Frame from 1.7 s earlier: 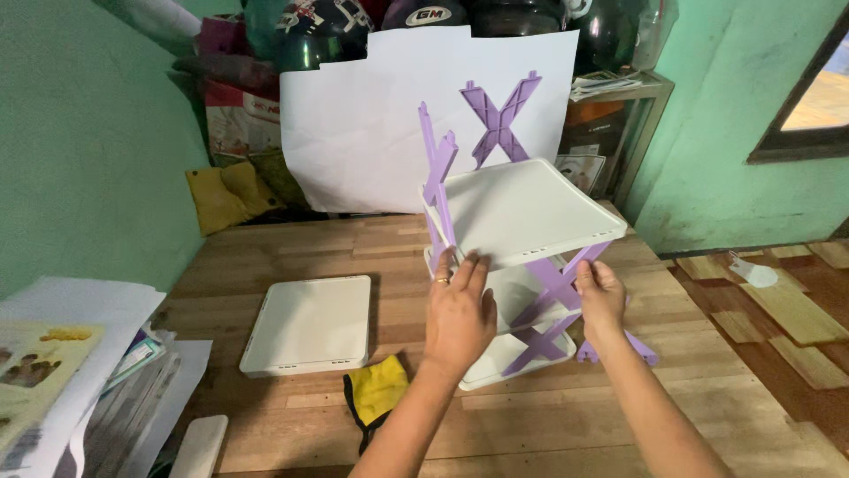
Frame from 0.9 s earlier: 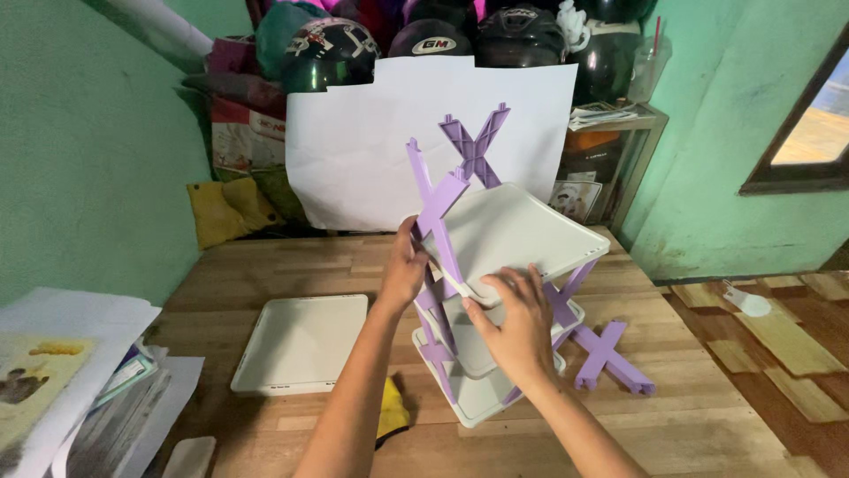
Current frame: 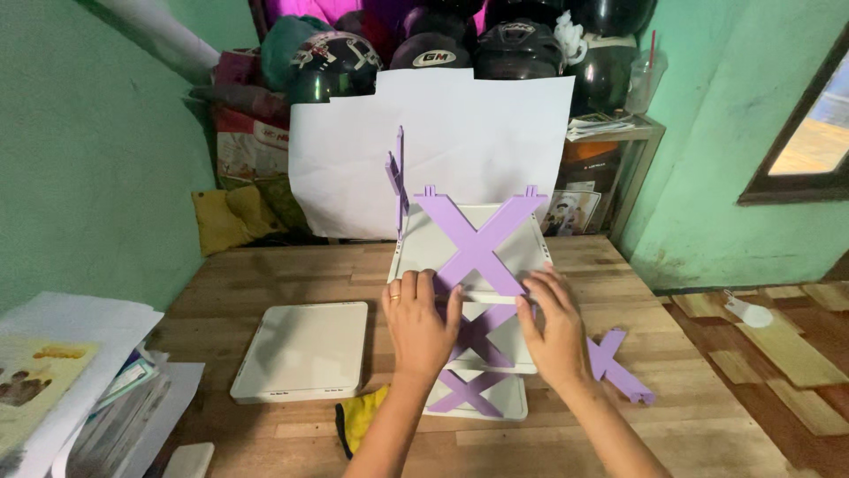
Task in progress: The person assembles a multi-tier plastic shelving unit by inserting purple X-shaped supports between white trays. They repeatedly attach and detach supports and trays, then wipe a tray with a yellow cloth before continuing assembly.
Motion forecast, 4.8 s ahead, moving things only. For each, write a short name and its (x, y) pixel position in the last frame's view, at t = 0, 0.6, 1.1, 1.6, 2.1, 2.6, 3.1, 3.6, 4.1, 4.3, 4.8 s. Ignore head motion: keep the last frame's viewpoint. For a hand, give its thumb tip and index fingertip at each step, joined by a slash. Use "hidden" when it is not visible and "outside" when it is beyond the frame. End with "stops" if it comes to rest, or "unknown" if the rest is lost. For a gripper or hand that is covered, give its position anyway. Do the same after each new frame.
purple X-shaped support: (476, 248) (478, 248) (482, 250) (482, 250) (483, 250) (492, 249) (485, 247) (487, 251) (471, 242) (473, 241) (554, 241)
left hand: (459, 289)/(433, 272) (462, 285)/(438, 265) (466, 282)/(439, 266) (468, 282)/(438, 268) (470, 279)/(439, 268) (474, 277)/(440, 266) (471, 278)/(439, 270) (474, 277)/(442, 276) (471, 275)/(442, 273) (476, 284)/(441, 271) (537, 300)/(511, 278)
right hand: (519, 300)/(526, 279) (492, 286)/(514, 272) (493, 284)/(518, 269) (491, 283)/(518, 267) (490, 280)/(517, 269) (491, 280)/(520, 268) (509, 293)/(521, 273) (513, 290)/(525, 282) (528, 269)/(519, 279) (533, 269)/(524, 280) (606, 289)/(591, 299)

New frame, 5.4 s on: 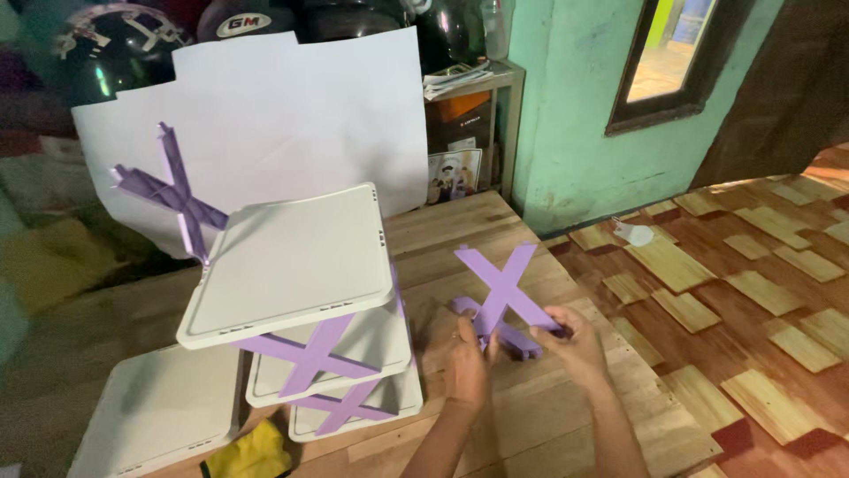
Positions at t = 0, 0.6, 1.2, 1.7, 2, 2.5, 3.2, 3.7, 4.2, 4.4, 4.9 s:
white and purple tiered shelving unit: (312, 316) (312, 316) (312, 316) (312, 316) (312, 316) (302, 320) (296, 340) (297, 341) (287, 333) stops
purple X-shaped support: (503, 288) (494, 323) (495, 320) (478, 334) (471, 345) stops
purple X-shaped support: (180, 203) (180, 203) (180, 203) (180, 203) (180, 203) (180, 203) (180, 203) (180, 203) (180, 203) (288, 261) (296, 263)
left hand: (494, 334)/(471, 314) (493, 355)/(471, 339) (491, 348)/(467, 330) (372, 357)/(368, 341) (250, 350)/(231, 330) (239, 378)/(201, 343) (236, 382)/(221, 351) (191, 318)/(152, 281) (208, 333)/(171, 313) (226, 340)/(192, 324) (250, 330)/(214, 322)
right hand: (535, 331)/(541, 313) (521, 351)/(530, 336) (526, 342)/(540, 325) (459, 342)/(462, 320) (363, 362)/(359, 329) (317, 361)/(315, 313) (359, 322)/(345, 296) (278, 378)/(272, 341) (373, 333)/(332, 305) (374, 321)/(344, 295) (290, 320)/(314, 288)

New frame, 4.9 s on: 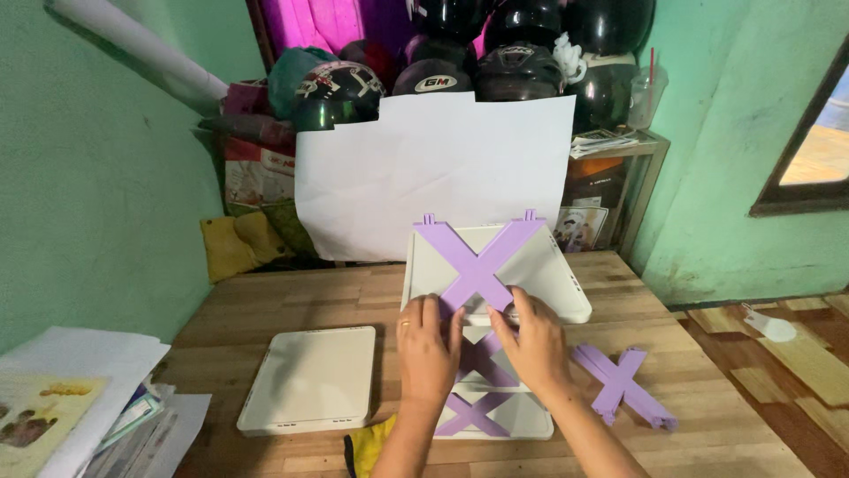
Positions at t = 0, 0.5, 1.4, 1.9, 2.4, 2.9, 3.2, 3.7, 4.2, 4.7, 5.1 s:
purple X-shaped support: (476, 272) (478, 274) (472, 270) (477, 266) (494, 262) (477, 261) (469, 258) (624, 261) (665, 334) (629, 366) (628, 369)
left hand: (461, 312)/(437, 300) (462, 308)/(435, 299) (445, 312)/(433, 297) (431, 310)/(429, 293) (435, 302)/(435, 296) (429, 301)/(430, 299) (428, 302)/(429, 303) (576, 326)/(563, 297) (645, 390)/(624, 360) (616, 411)/(597, 389) (617, 414)/(594, 387)
right hand: (490, 312)/(510, 291) (493, 309)/(513, 296) (495, 314)/(516, 299) (445, 330)/(459, 303) (453, 314)/(454, 305) (482, 324)/(487, 309) (502, 316)/(518, 298) (643, 325)/(653, 317) (693, 391)/(698, 382) (656, 409)/(660, 400) (652, 407)/(662, 402)

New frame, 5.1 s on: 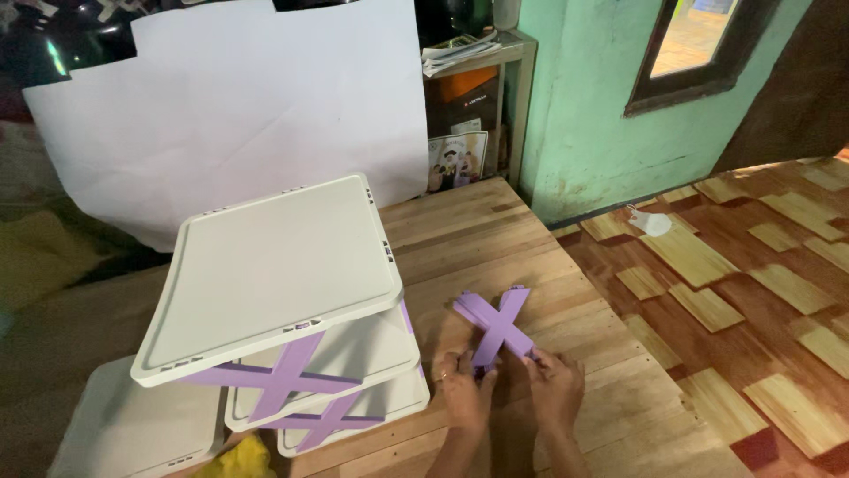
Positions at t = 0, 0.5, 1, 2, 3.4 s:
white and purple tiered shelving unit: (295, 321) (295, 321) (295, 321) (262, 371) (266, 371)
purple X-shaped support: (500, 325) (496, 337) (472, 360) stops
left hand: (494, 375)/(469, 350) (448, 392)/(443, 373) (213, 418)/(202, 400) (140, 330)/(179, 323) (151, 332)/(188, 329)
right hand: (527, 361)/(536, 352) (499, 362)/(502, 347) (372, 367)/(370, 342) (284, 290)/(268, 291) (274, 289)/(279, 316)

